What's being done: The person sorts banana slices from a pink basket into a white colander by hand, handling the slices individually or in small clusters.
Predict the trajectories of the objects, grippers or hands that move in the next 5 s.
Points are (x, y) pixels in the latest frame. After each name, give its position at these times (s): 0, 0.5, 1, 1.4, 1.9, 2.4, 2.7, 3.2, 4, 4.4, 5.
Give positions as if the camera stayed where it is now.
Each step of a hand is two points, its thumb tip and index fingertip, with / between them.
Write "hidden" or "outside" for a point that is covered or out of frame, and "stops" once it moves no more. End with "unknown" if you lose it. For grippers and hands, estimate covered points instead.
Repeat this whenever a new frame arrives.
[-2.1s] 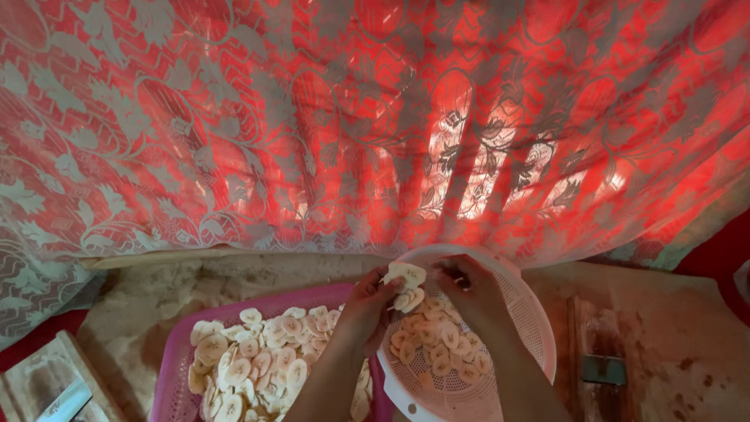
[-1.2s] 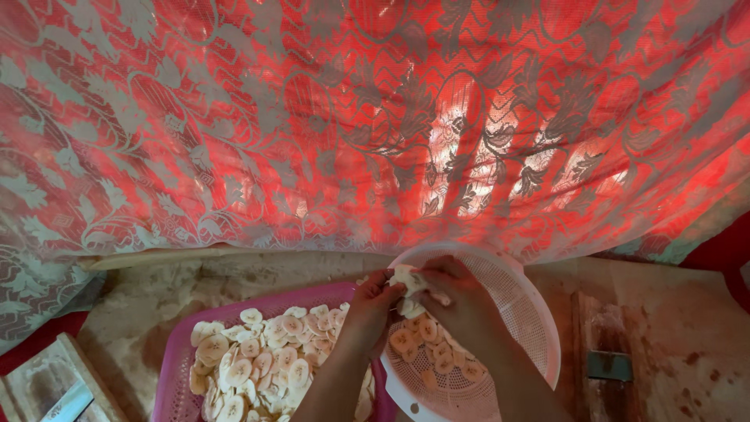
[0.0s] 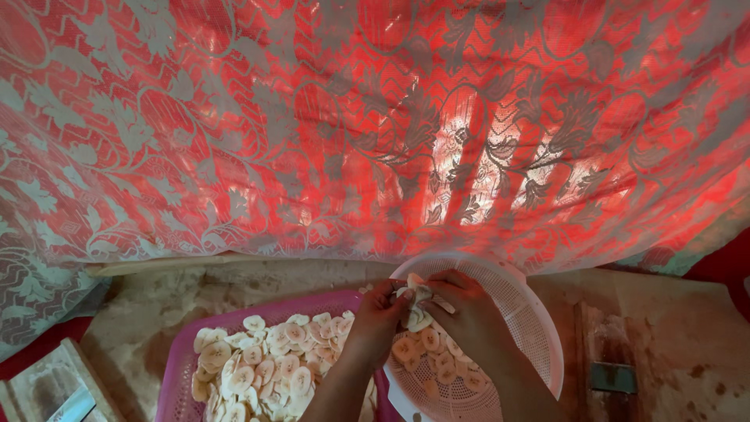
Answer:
left hand: (409, 292)/(416, 290) (410, 293)/(416, 292) (411, 296)/(416, 295) (415, 299)/(420, 297) (417, 299)/(424, 297) (402, 294)/(413, 275) (414, 295)/(423, 277) (400, 302)/(398, 266) (403, 291)/(411, 293) (409, 294)/(419, 296) (394, 296)/(399, 277)
right hand: (424, 306)/(427, 287) (426, 299)/(426, 285) (427, 302)/(427, 287) (430, 300)/(431, 289) (462, 277)/(469, 271) (470, 270)/(472, 277) (440, 291)/(438, 282) (416, 317)/(412, 299) (433, 295)/(437, 277) (460, 284)/(450, 268) (428, 307)/(427, 315)

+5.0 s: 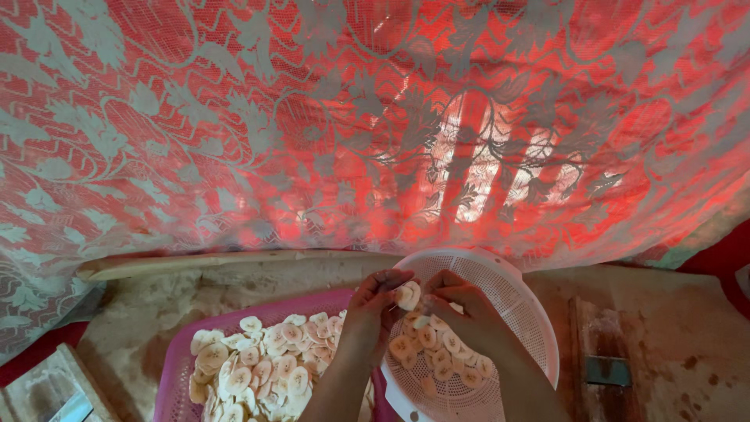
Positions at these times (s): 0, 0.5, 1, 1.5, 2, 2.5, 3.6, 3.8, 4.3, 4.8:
bunch of banana slices: (408, 295) (412, 299) (414, 298) (418, 300) (428, 299) hidden hidden hidden hidden hidden
bunch of banana slices: hidden hidden hidden hidden hidden hidden hidden (306, 345) (389, 294) (394, 307)
left hand: (391, 291)/(396, 273) (403, 297)/(396, 263) (407, 305)/(396, 264) (413, 305)/(399, 264) (419, 308)/(404, 264) (370, 270)/(373, 252) (308, 418)/(316, 394) (321, 348)/(322, 348) (377, 278)/(391, 280) (379, 292)/(410, 275)
right hand: (425, 302)/(425, 310) (413, 307)/(420, 288) (446, 283)/(453, 267) (419, 311)/(413, 294) (459, 276)/(459, 251) (456, 266)/(447, 273) (440, 277)/(436, 282) (429, 284)/(429, 287) (440, 281)/(434, 275) (405, 311)/(397, 287)

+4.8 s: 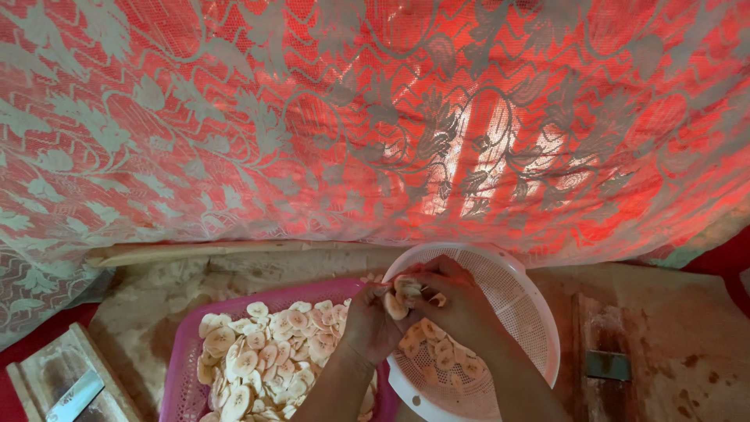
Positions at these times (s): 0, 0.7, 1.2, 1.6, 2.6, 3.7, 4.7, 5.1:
bunch of banana slices: (401, 298) (394, 306) (397, 314) (397, 316) (402, 316) stops
left hand: (386, 282)/(417, 266) (380, 277)/(416, 266) (387, 286)/(417, 272) (398, 285)/(419, 272) (397, 279)/(420, 261) (368, 265)/(406, 257) (382, 272)/(408, 260) (372, 267)/(409, 260)
right hand: (411, 301)/(404, 278) (416, 304)/(424, 298) (410, 301)/(416, 284) (418, 293)/(414, 283) (432, 284)/(429, 274) (426, 290)/(421, 277) (411, 304)/(414, 289) (420, 309)/(413, 291)

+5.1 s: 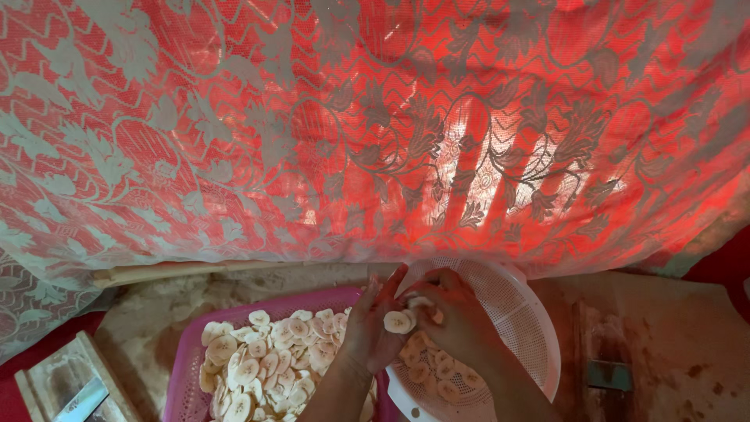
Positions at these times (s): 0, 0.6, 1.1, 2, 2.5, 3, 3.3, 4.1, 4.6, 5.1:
bunch of banana slices: hidden hidden hidden hidden hidden (330, 411) (318, 398) (391, 308) stops
left hand: (370, 276)/(407, 268) (363, 274)/(404, 264) (359, 272)/(402, 259) (357, 266)/(393, 249) (332, 410)/(337, 378) (328, 418)/(320, 408) (327, 400)/(331, 388) (393, 303)/(393, 284) (388, 301)/(392, 281) (400, 310)/(399, 285)
right hand: (418, 316)/(411, 299) (436, 294)/(441, 290) (400, 323)/(409, 306) (411, 317)/(422, 304) (453, 282)/(446, 278) (437, 291)/(432, 285) (434, 293)/(429, 286) (405, 317)/(404, 299) (423, 305)/(427, 292) (419, 300)/(421, 296)

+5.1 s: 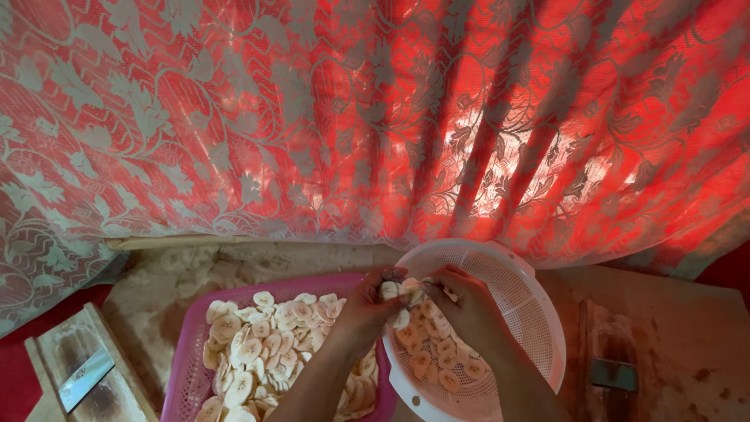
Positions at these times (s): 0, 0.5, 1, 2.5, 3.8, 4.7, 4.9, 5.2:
left hand: (405, 299)/(405, 274) (405, 300)/(408, 272) (410, 306)/(412, 274) (408, 294)/(411, 277) (408, 293)/(409, 287) (400, 286)/(408, 287) (396, 284)/(401, 285) (407, 294)/(412, 294)
right hand: (425, 290)/(427, 285) (426, 306)/(418, 286) (430, 293)/(430, 284) (426, 301)/(420, 280) (434, 301)/(429, 282) (448, 289)/(446, 274) (461, 276)/(456, 268) (423, 298)/(419, 287)

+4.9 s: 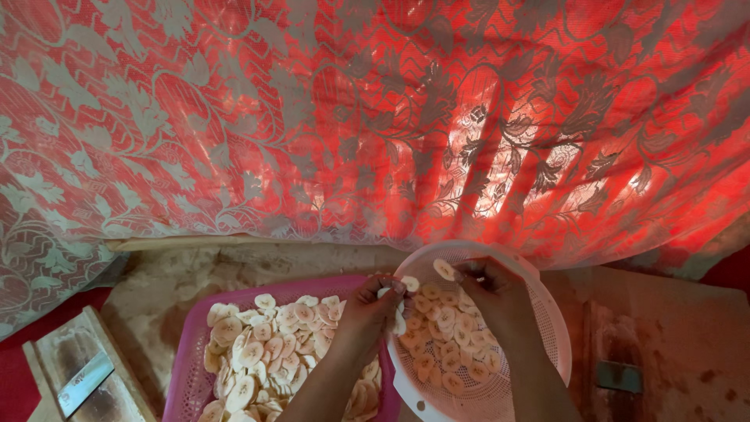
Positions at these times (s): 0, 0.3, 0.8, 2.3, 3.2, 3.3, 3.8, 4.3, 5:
bunch of banana slices: (400, 300) (404, 307) (400, 295) (414, 293) (414, 292) (415, 293) (416, 301) (422, 308) hidden
left hand: (397, 287)/(402, 288) (408, 297)/(413, 296) (386, 293)/(392, 258) (406, 298)/(409, 263) (405, 295)/(407, 261) (408, 299)/(409, 266) (401, 292)/(407, 272) (403, 306)/(404, 284) (351, 303)/(360, 289)
right hand: (462, 278)/(457, 271) (424, 300)/(420, 290) (421, 309)/(430, 301) (432, 309)/(429, 290) (425, 305)/(424, 281) (420, 302)/(425, 284) (422, 310)/(426, 294) (451, 301)/(453, 290) (461, 292)/(457, 283)

